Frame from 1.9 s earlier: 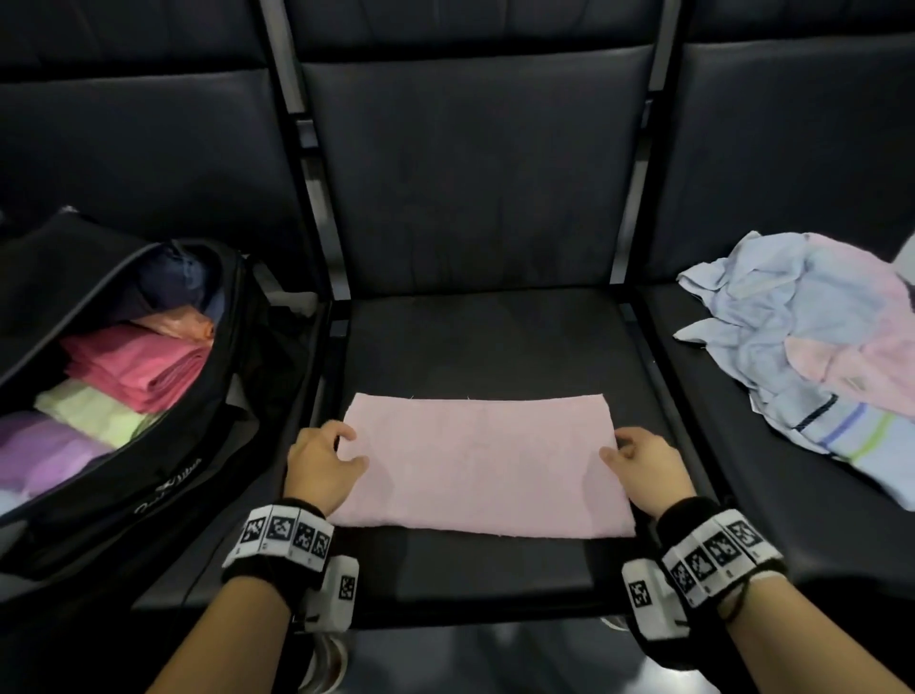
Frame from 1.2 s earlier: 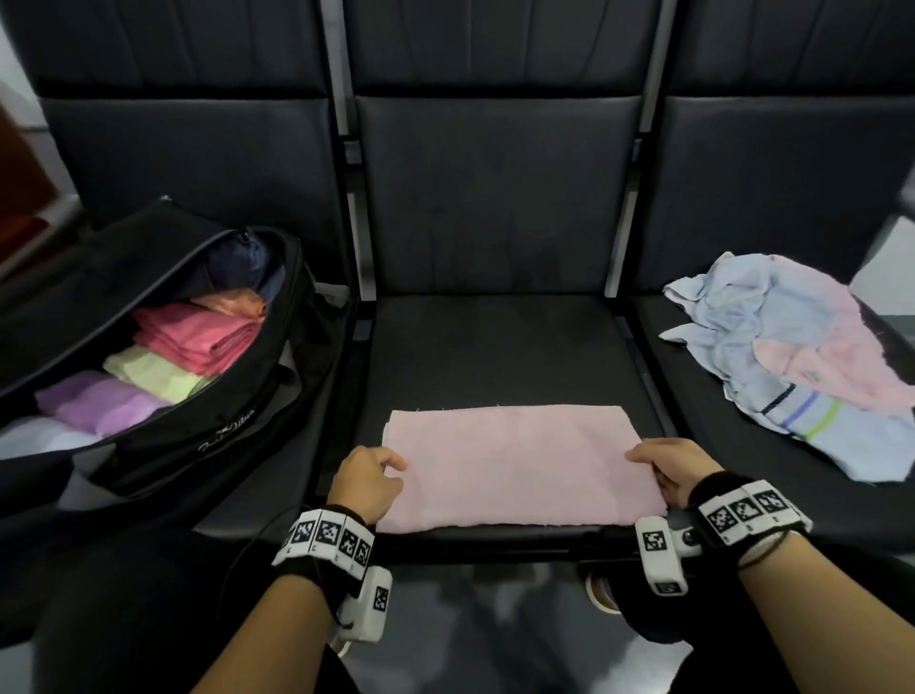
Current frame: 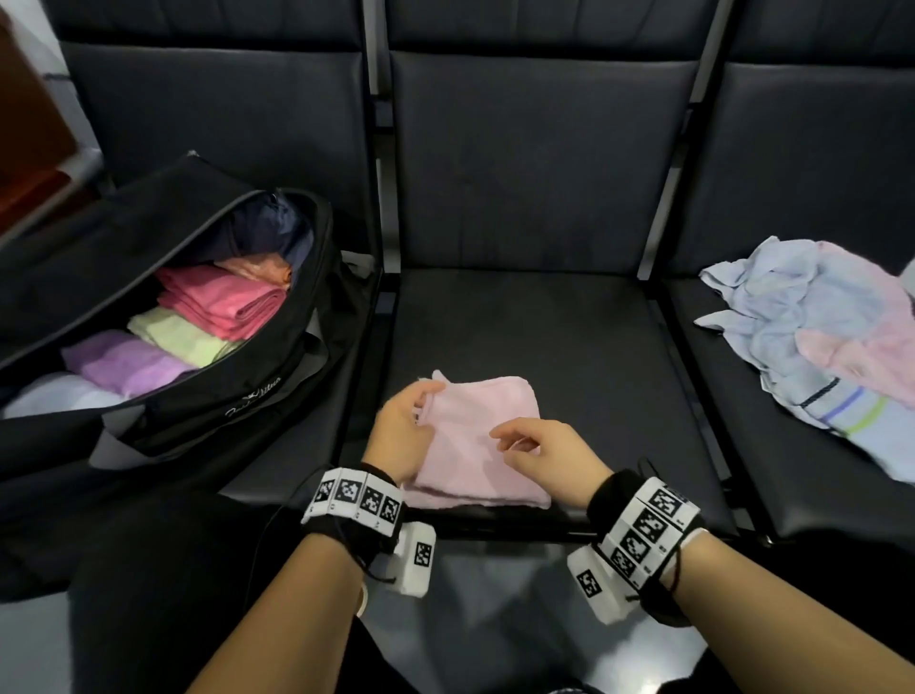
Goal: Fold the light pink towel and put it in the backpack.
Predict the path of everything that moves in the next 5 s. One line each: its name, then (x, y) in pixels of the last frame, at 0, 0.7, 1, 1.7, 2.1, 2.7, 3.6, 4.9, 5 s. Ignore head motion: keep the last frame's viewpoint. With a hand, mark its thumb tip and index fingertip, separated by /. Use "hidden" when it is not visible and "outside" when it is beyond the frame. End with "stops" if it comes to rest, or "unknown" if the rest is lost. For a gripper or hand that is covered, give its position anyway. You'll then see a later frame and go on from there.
light pink towel: (476, 436) (473, 437) (473, 424) (477, 430) (504, 445) (503, 458) (324, 360) (146, 336) (146, 336)
left hand: (420, 434)/(448, 394) (411, 451)/(440, 431) (489, 486)/(481, 468) (433, 468)/(455, 463) (441, 452)/(441, 448) (443, 441)/(433, 445) (311, 336)/(309, 329) (255, 301)/(253, 275) (326, 294)/(329, 262)
right hand: (511, 456)/(490, 441) (505, 504)/(479, 485) (520, 507)/(497, 493) (534, 476)/(513, 466) (556, 437)/(556, 430) (541, 451)/(548, 442) (344, 367)/(350, 339) (307, 302)/(291, 287) (385, 291)/(370, 276)

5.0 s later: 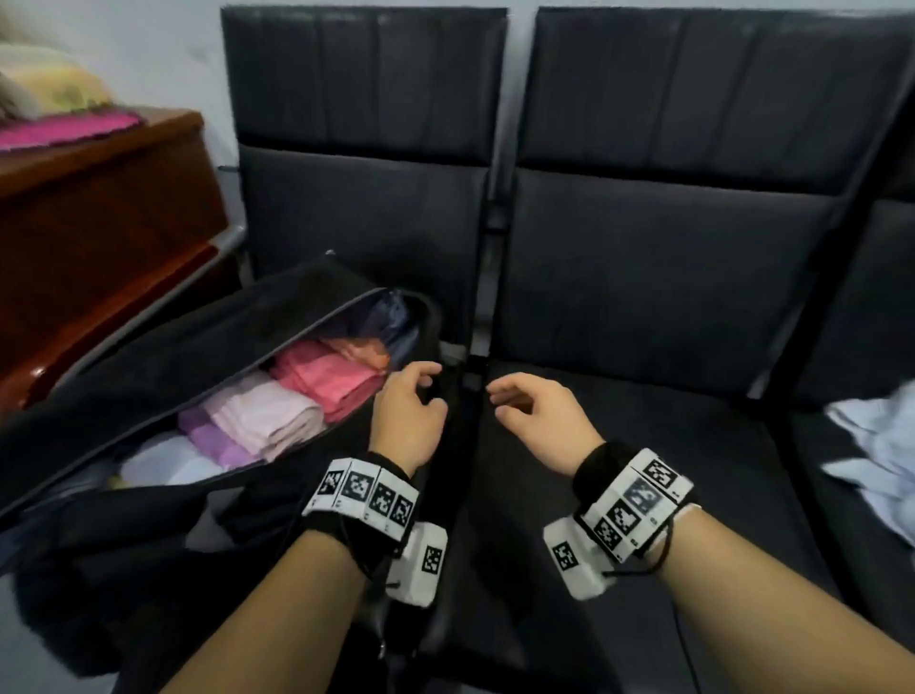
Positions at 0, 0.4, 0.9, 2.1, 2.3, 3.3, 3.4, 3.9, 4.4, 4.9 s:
light pink towel: outside outside outside outside outside outside outside outside outside (716, 470)
left hand: (437, 404)/(443, 370) (778, 469)/(793, 446) (899, 531)/outside outside outside outside outside outside outside (588, 308)/(601, 302)
right hand: (497, 412)/(484, 394) outside/(908, 506) outside outside outside outside outside outside outside outside

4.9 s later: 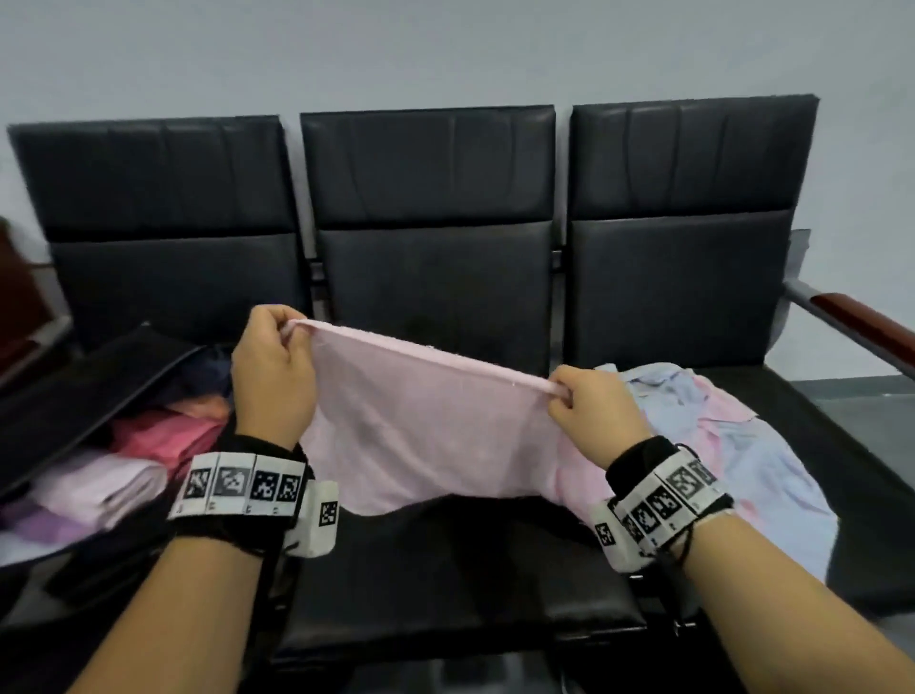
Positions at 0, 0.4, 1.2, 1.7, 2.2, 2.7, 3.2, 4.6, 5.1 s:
light pink towel: (436, 422) (388, 492) (338, 505) (410, 558) (422, 551) (417, 527) (390, 490) (387, 570) (375, 571)
left hand: (294, 327)/(298, 321) (249, 487)/(254, 488) (91, 458)/(119, 464) (370, 495)/(390, 477) (389, 471)/(387, 490) (339, 451)/(341, 468) (285, 411)/(292, 426) (382, 477)/(398, 475) (370, 482)/(381, 473)
right hand: (557, 400)/(552, 404) (491, 428)/(482, 425) (518, 453)/(501, 446) (414, 476)/(395, 486) (467, 508)/(457, 518) (498, 517)/(493, 521) (498, 452)/(475, 454) (378, 491)/(385, 493) (370, 497)/(371, 501)

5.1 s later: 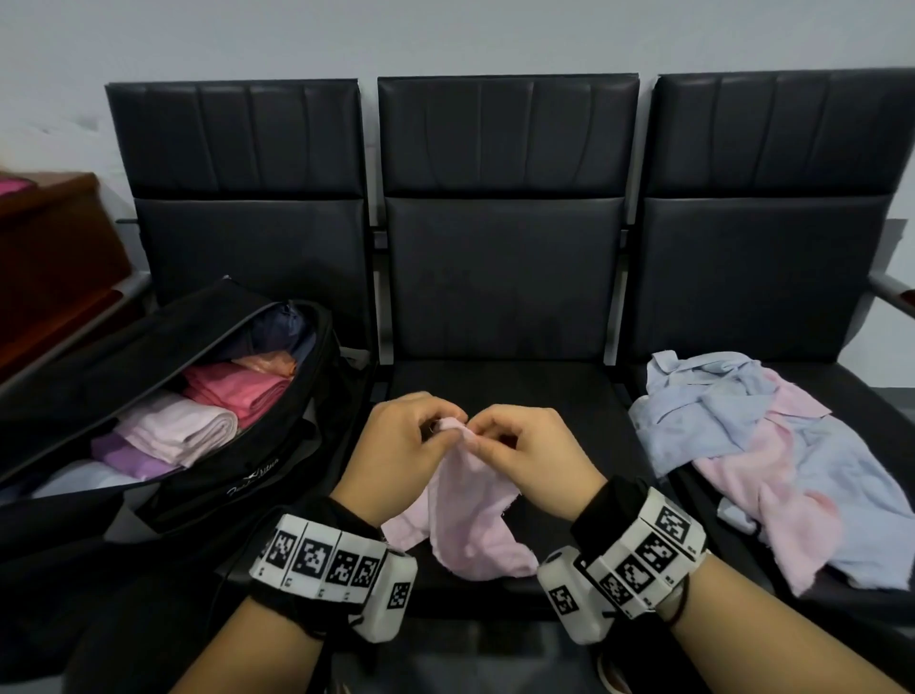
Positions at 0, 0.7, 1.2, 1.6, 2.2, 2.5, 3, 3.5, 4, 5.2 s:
light pink towel: (465, 512) (419, 476) (423, 443) (423, 439) (454, 470) (476, 453) (477, 375) (480, 519) (487, 500) (519, 519)
left hand: (459, 429)/(471, 421) (327, 371)/(344, 355) (279, 361)/(295, 347) (252, 357)/(269, 343) (224, 327)/(251, 321) (324, 321)/(338, 314) (333, 368)/(345, 364) (345, 505)/(354, 512) (380, 445)/(390, 441) (405, 526)/(419, 516)
right hand: (462, 442)/(462, 446) (530, 515)/(527, 501) (574, 378)/(573, 380) (572, 382)/(579, 380) (656, 326)/(659, 333) (614, 311)/(610, 318) (620, 372)/(618, 377) (610, 484)/(615, 494) (593, 450)/(593, 452) (615, 512)/(621, 513)

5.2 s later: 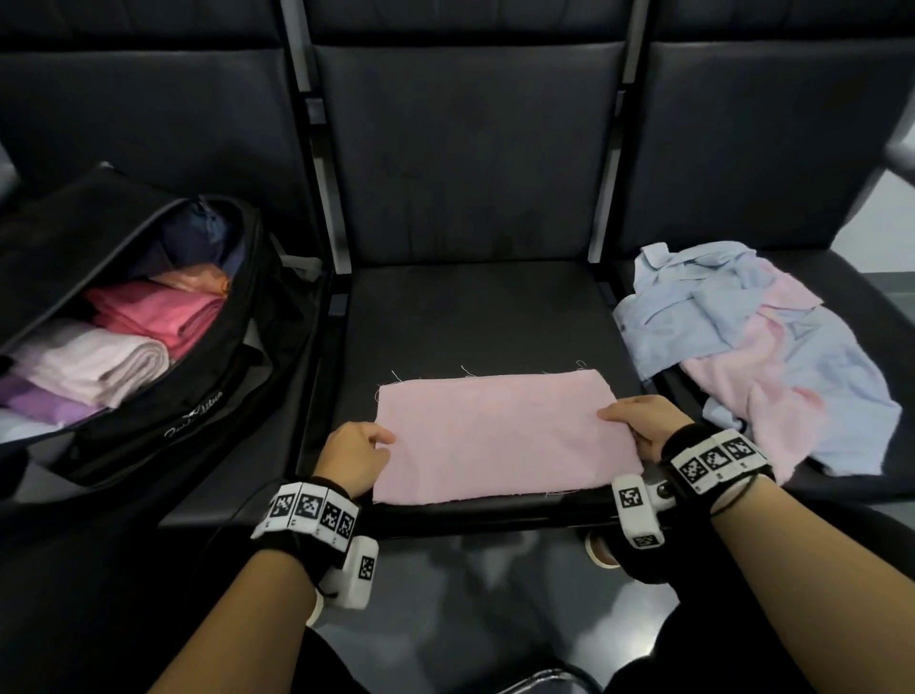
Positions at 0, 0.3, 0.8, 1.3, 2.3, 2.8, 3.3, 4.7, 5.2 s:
light pink towel: (500, 436) (479, 434) (435, 435) (432, 435) (432, 420) (439, 423) (458, 445) (450, 456) (378, 376)
left hand: (378, 453)/(393, 440) (390, 431)/(395, 419) (401, 435)/(391, 413) (378, 457)/(402, 426) (415, 466)/(427, 455) (391, 473)/(401, 468) (403, 435)/(399, 445) (463, 449)/(467, 424) (364, 358)/(366, 348)
right hand: (600, 422)/(607, 423) (553, 399)/(546, 392) (438, 418)/(435, 396) (466, 461)/(442, 454) (484, 461)/(459, 446) (497, 449)/(482, 448) (503, 426)/(506, 419) (459, 409)/(441, 381) (404, 391)/(406, 371)

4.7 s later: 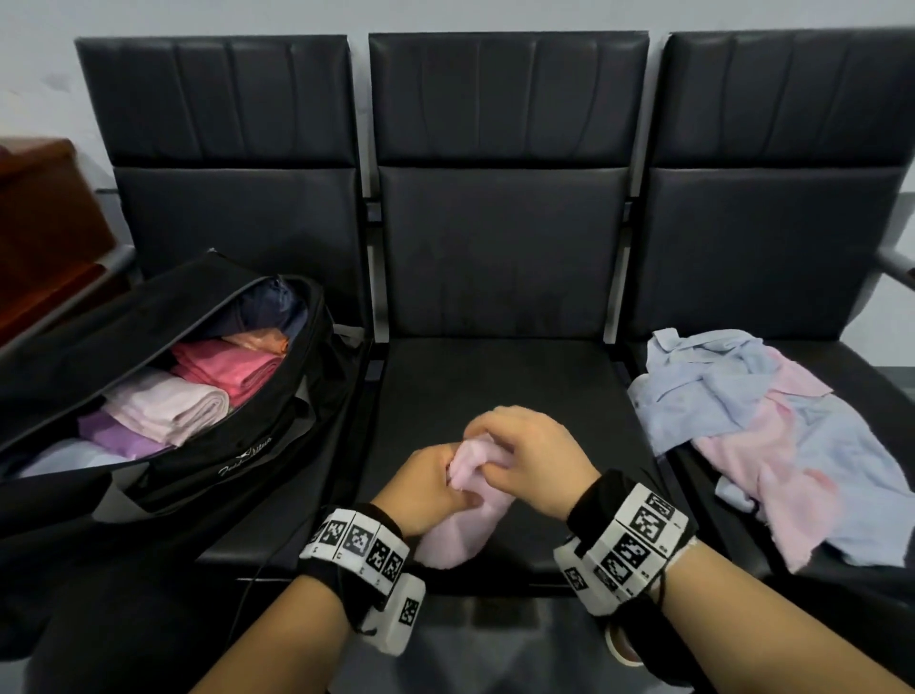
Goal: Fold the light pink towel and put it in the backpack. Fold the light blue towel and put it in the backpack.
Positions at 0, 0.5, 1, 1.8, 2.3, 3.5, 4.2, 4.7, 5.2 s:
light pink towel: (469, 504) (410, 428) (178, 398) (99, 438) (105, 446) hidden hidden hidden hidden
light blue towel: (703, 384) (703, 384) (703, 384) (703, 384) (703, 384) (703, 384) (702, 386) (753, 348) (795, 373)
left hand: (481, 500)/(485, 476) (400, 412)/(401, 404) (158, 399)/(167, 387) (64, 442)/(55, 422) (88, 463)/(80, 446) (597, 380)/(609, 374) (645, 420)/(657, 413) (726, 382)/(718, 337) (809, 365)/(781, 310)
right hand: (479, 459)/(464, 434) (431, 442)/(434, 425) (212, 398)/(206, 375) (131, 423)/(119, 408) (141, 460)/(119, 442) (668, 396)/(652, 382) (700, 431)/(691, 423) (830, 318)/(837, 310) (876, 312)/(866, 295)

